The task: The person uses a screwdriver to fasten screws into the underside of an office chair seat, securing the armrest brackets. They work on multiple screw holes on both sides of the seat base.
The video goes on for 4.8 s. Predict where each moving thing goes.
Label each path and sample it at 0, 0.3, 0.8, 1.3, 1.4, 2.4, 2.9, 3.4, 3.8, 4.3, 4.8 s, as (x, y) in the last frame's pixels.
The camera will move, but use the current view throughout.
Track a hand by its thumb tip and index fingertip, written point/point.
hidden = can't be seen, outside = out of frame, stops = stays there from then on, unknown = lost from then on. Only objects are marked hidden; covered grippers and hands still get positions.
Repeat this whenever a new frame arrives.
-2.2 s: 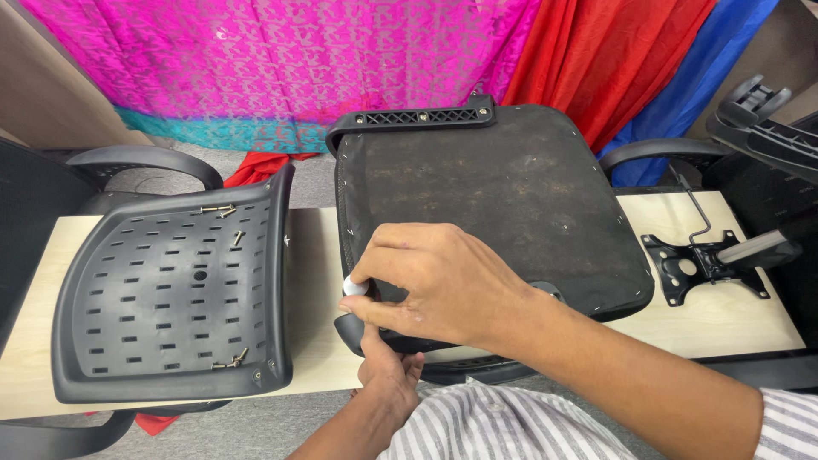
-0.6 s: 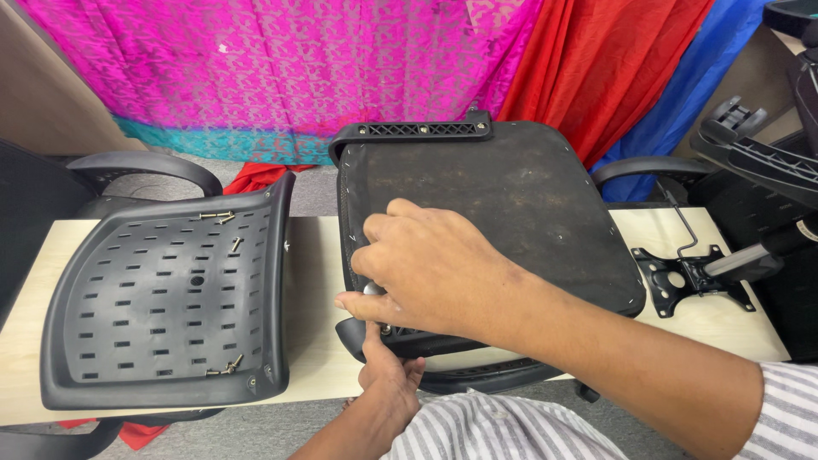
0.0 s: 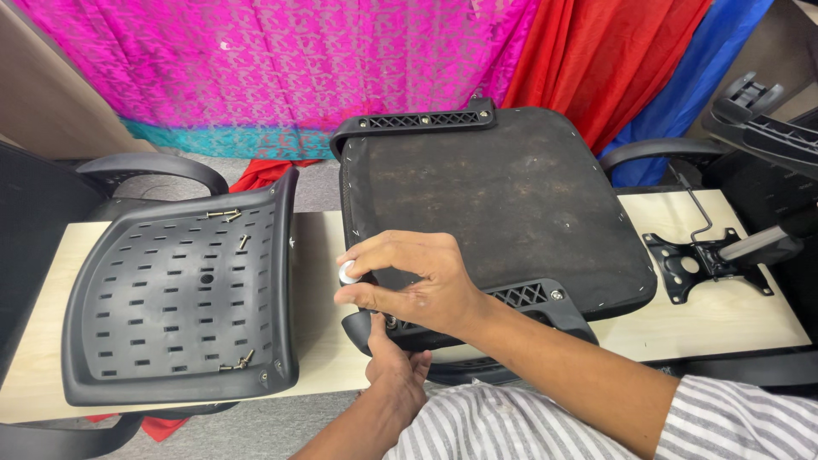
red and black screwdriver with silver cap: (360, 282) (376, 282) (387, 278) (391, 283) (387, 287) (393, 272) (406, 294) (401, 281) (400, 289) (404, 291) (405, 299)
silver armrest screw: (391, 323) (395, 322) (401, 321) (407, 320) (409, 321) (424, 318) (432, 317) (415, 322) stops
left hand: (370, 305)/(409, 333) (367, 297)/(409, 324) (363, 303)/(405, 308) (404, 316)/(412, 324) (410, 312)/(415, 329) (400, 303)/(405, 308) (418, 300)/(408, 305) (413, 292)/(406, 303) (416, 293)/(407, 307) (416, 296)/(414, 307) (406, 293)/(416, 293)
right hand: (348, 295)/(358, 273) (374, 295)/(372, 269) (383, 303)/(387, 268) (390, 303)/(392, 269) (388, 311)/(385, 276) (396, 307)/(351, 283) (405, 279)/(384, 281) (391, 279)/(401, 235) (364, 288)/(422, 240) (361, 322)/(400, 289) (420, 320)/(407, 294)

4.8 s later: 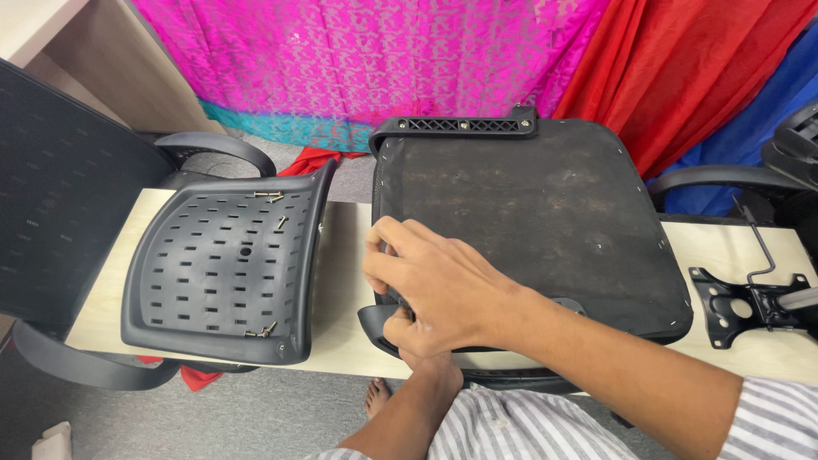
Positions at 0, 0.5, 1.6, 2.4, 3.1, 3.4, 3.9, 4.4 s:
red and black screwdriver with silver cap: (397, 296) (395, 290) hidden hidden (397, 292) (402, 276) (409, 282) (407, 286)
left hand: (416, 292)/(429, 293) (424, 288)/(428, 311) (420, 290)/(428, 311) (432, 300)/(437, 317) (429, 291)/(437, 316) (428, 293)/(432, 316) (432, 294)/(433, 309) (425, 294)/(441, 304)
right hand: (410, 319)/(399, 292) (412, 309)/(396, 285) (404, 305)/(384, 275) (384, 292)/(397, 257) (371, 296)/(425, 266) (366, 282)/(439, 282) (387, 279)/(395, 261) (395, 299)/(401, 268)

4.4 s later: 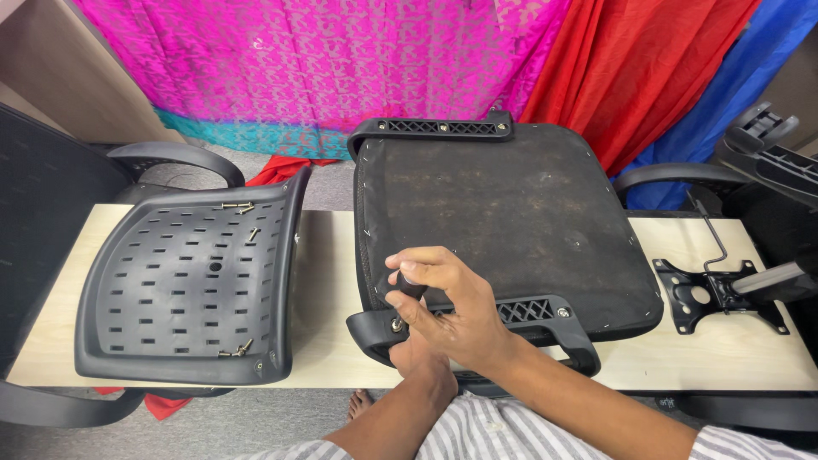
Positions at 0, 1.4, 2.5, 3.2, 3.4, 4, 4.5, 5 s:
silver armrest screw: (396, 325) (399, 326) (396, 326) (395, 319) (399, 321) (408, 326) (432, 322) hidden
left hand: (415, 296)/(429, 305) (435, 292)/(442, 273) (417, 292)/(407, 316) (412, 300)/(412, 314) (410, 306)/(418, 325) (411, 301)/(420, 325) (418, 296)/(424, 312) (411, 304)/(420, 325)
right hand: (396, 301)/(404, 269) (405, 314)/(396, 282) (376, 301)/(435, 274) (349, 293)/(376, 270) (388, 301)/(376, 270) (395, 281)/(376, 276) (402, 288)/(385, 283) (388, 303)/(363, 292)

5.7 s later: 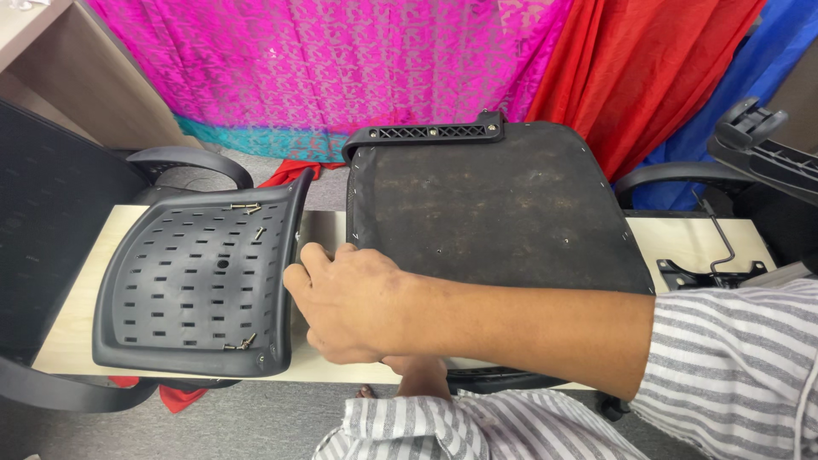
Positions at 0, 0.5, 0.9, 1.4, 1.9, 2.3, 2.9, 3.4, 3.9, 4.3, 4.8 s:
red and black screwdriver with silver cap: hidden hidden hidden (330, 298) (337, 288) (342, 280) (358, 309) (359, 316) hidden hidden hidden
left hand: (393, 305)/(404, 325) (395, 302)/(405, 322) (394, 301)/(404, 322) (393, 301)/(402, 321) (390, 298)/(398, 317) (391, 295)/(398, 314) (391, 296)/(392, 317) (386, 295)/(385, 311) (390, 295)/(393, 315) (393, 294)/(394, 319) (393, 289)/(392, 320)
right hand: (332, 333)/(321, 284) (354, 301)/(335, 291) (327, 315)/(340, 287) (290, 302)/(327, 277) (312, 350)/(331, 316) (359, 298)/(321, 262) (367, 297)/(365, 288) (318, 312)/(353, 275) (292, 323)/(301, 292) (360, 293)/(345, 281) (351, 303)/(355, 274)

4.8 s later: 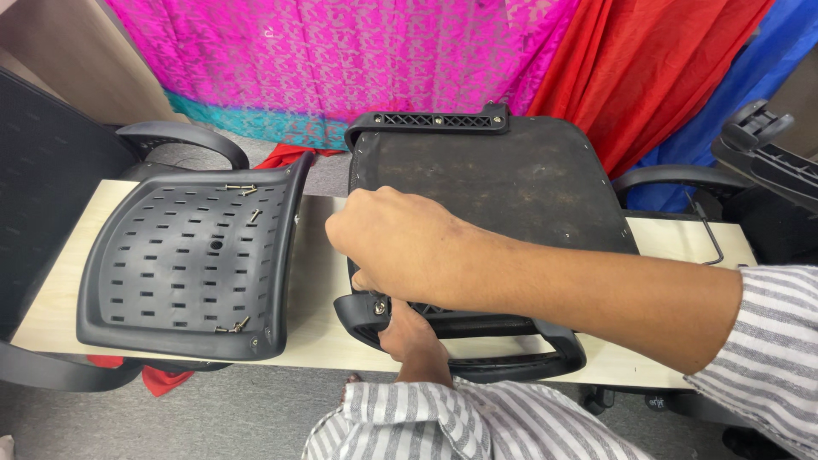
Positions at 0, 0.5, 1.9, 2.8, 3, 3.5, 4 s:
left hand: (398, 274)/(394, 306) (401, 277)/(399, 309) (409, 281)/(405, 310) (411, 277)/(409, 303) (408, 270)/(408, 295) (407, 266)/(397, 295) (408, 276)/(411, 290)
right hand: (364, 282)/(369, 252) (371, 296)/(366, 265) (368, 307)/(359, 297) (389, 304)/(386, 273) (389, 285)/(377, 263) (381, 280)/(386, 253) (404, 295)/(378, 265)

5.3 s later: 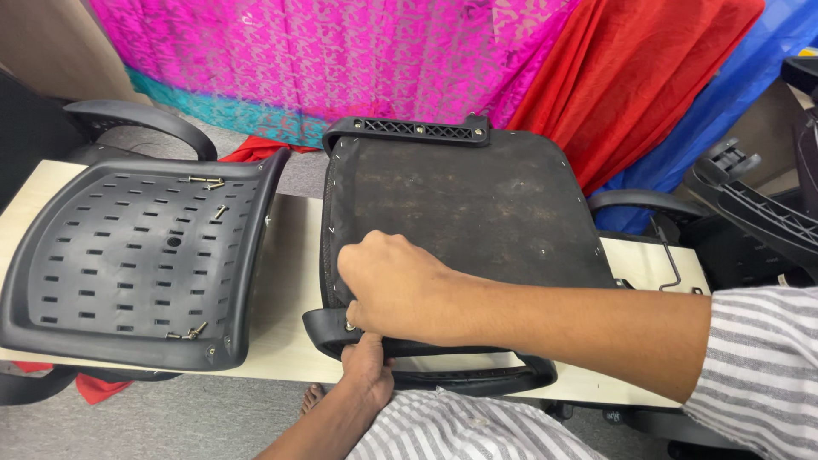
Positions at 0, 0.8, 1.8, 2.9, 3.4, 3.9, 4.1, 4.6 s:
red and black screwdriver with silver cap: hidden hidden hidden hidden (361, 300) (586, 282) (597, 289) (616, 291)
silver armrest screw: (350, 325) (358, 323) (356, 324) hidden (350, 328) (321, 323) stops
left hand: (385, 316)/(384, 328) (400, 314)/(384, 335) (396, 314)/(388, 332) (377, 326)/(376, 327) (387, 321)/(380, 337) (389, 309)/(354, 327) (408, 319)/(361, 334) (516, 365)/(489, 372)
right hand: (366, 313)/(376, 294) (359, 303)/(347, 280) (370, 302)/(355, 286) (349, 322)/(337, 303) (372, 304)/(368, 280) (601, 295)/(598, 281) (610, 307)/(608, 285) (623, 288)/(628, 266)

